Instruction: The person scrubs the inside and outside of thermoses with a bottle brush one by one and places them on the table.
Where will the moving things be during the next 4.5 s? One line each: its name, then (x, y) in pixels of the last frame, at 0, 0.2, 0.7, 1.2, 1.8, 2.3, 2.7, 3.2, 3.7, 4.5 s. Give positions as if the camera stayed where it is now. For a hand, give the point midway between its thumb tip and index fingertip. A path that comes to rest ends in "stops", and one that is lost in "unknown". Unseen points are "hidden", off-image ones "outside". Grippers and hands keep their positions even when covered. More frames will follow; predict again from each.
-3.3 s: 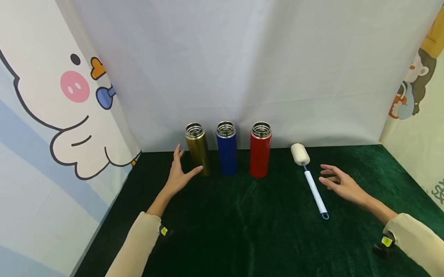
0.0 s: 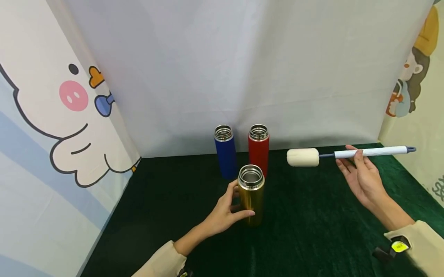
bottle brush with white sponge head and light blue handle: (348, 154) (344, 153) (337, 146) (309, 129) (282, 125) (263, 127) (254, 138) (253, 154) (255, 157) (254, 162)
right hand: (343, 148) (344, 151) (342, 140) (318, 115) (282, 106) (256, 119) (248, 129) (248, 143) (250, 148) (250, 138)

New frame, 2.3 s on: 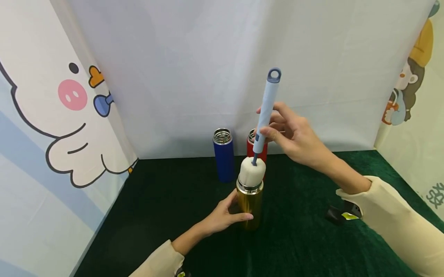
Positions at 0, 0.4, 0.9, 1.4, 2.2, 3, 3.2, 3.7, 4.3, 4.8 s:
bottle brush with white sponge head and light blue handle: (262, 131) (254, 142) (252, 157) (254, 160) (253, 165) (256, 164) (251, 175) (255, 160) (262, 133) (274, 130)
right hand: (256, 122) (247, 132) (247, 146) (249, 152) (249, 141) (255, 141) (247, 158) (252, 134) (261, 107) (275, 106)

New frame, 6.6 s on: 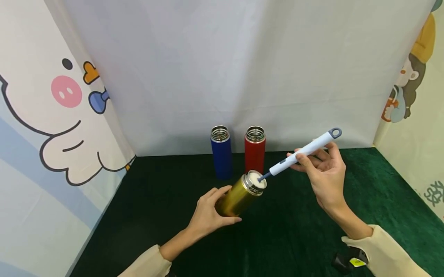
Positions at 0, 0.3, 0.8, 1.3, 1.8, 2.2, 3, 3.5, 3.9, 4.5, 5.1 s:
bottle brush with white sponge head and light blue handle: (285, 163) (278, 170) (267, 181) (273, 180) (283, 173) (306, 156) (290, 166) (287, 171) (272, 179) (267, 185) (268, 185)
right hand: (296, 148) (282, 158) (274, 164) (282, 165) (294, 154) (319, 135) (300, 147) (294, 157) (282, 161) (269, 176) (268, 175)

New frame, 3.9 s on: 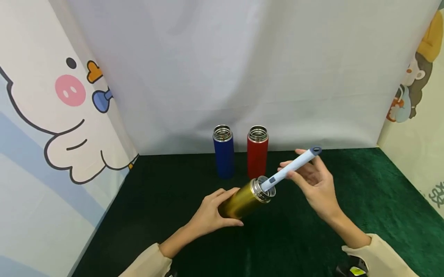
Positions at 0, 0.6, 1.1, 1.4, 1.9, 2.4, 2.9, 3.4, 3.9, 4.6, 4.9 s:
bottle brush with white sponge head and light blue handle: (275, 179) (269, 185) (271, 185) (279, 175) (268, 181) (287, 168) (307, 162) (298, 164) (286, 172) (272, 183) (292, 172)
right hand: (285, 161) (272, 176) (271, 175) (291, 154) (282, 162) (310, 142) (333, 137) (319, 142) (303, 153) (276, 170) (300, 155)

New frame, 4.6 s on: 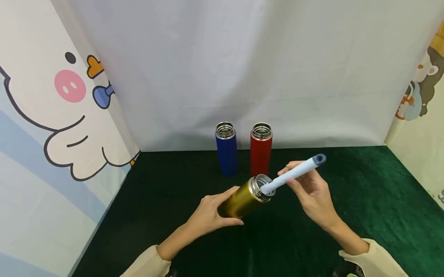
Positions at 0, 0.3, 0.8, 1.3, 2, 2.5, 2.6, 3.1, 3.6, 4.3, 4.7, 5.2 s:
bottle brush with white sponge head and light blue handle: (276, 183) (297, 172) (324, 163) (331, 165) (340, 168) (330, 149) (332, 150) (346, 163) (339, 165) (345, 156) (347, 164) (321, 158)
right hand: (280, 169) (306, 154) (335, 143) unknown

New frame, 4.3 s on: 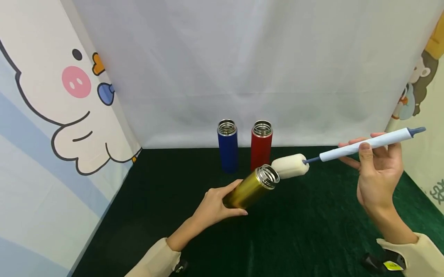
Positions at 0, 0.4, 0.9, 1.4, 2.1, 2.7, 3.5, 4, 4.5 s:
gold thermos: (250, 189) (250, 186) (248, 193) (252, 197) (242, 192) (247, 195) (245, 197) (245, 196) (251, 201)
bottle brush with white sponge head and light blue handle: (342, 152) (344, 159) (320, 153) (295, 162) (296, 196) (290, 186) (287, 188) (297, 196) (287, 168)
left hand: (242, 192) (241, 191) (244, 190) (243, 188) (237, 184) (238, 187) (238, 186) (237, 183) (240, 189)
right hand: (354, 138) (353, 142) (337, 143) (306, 157) (302, 178) (295, 170) (296, 174) (298, 176) (295, 164)

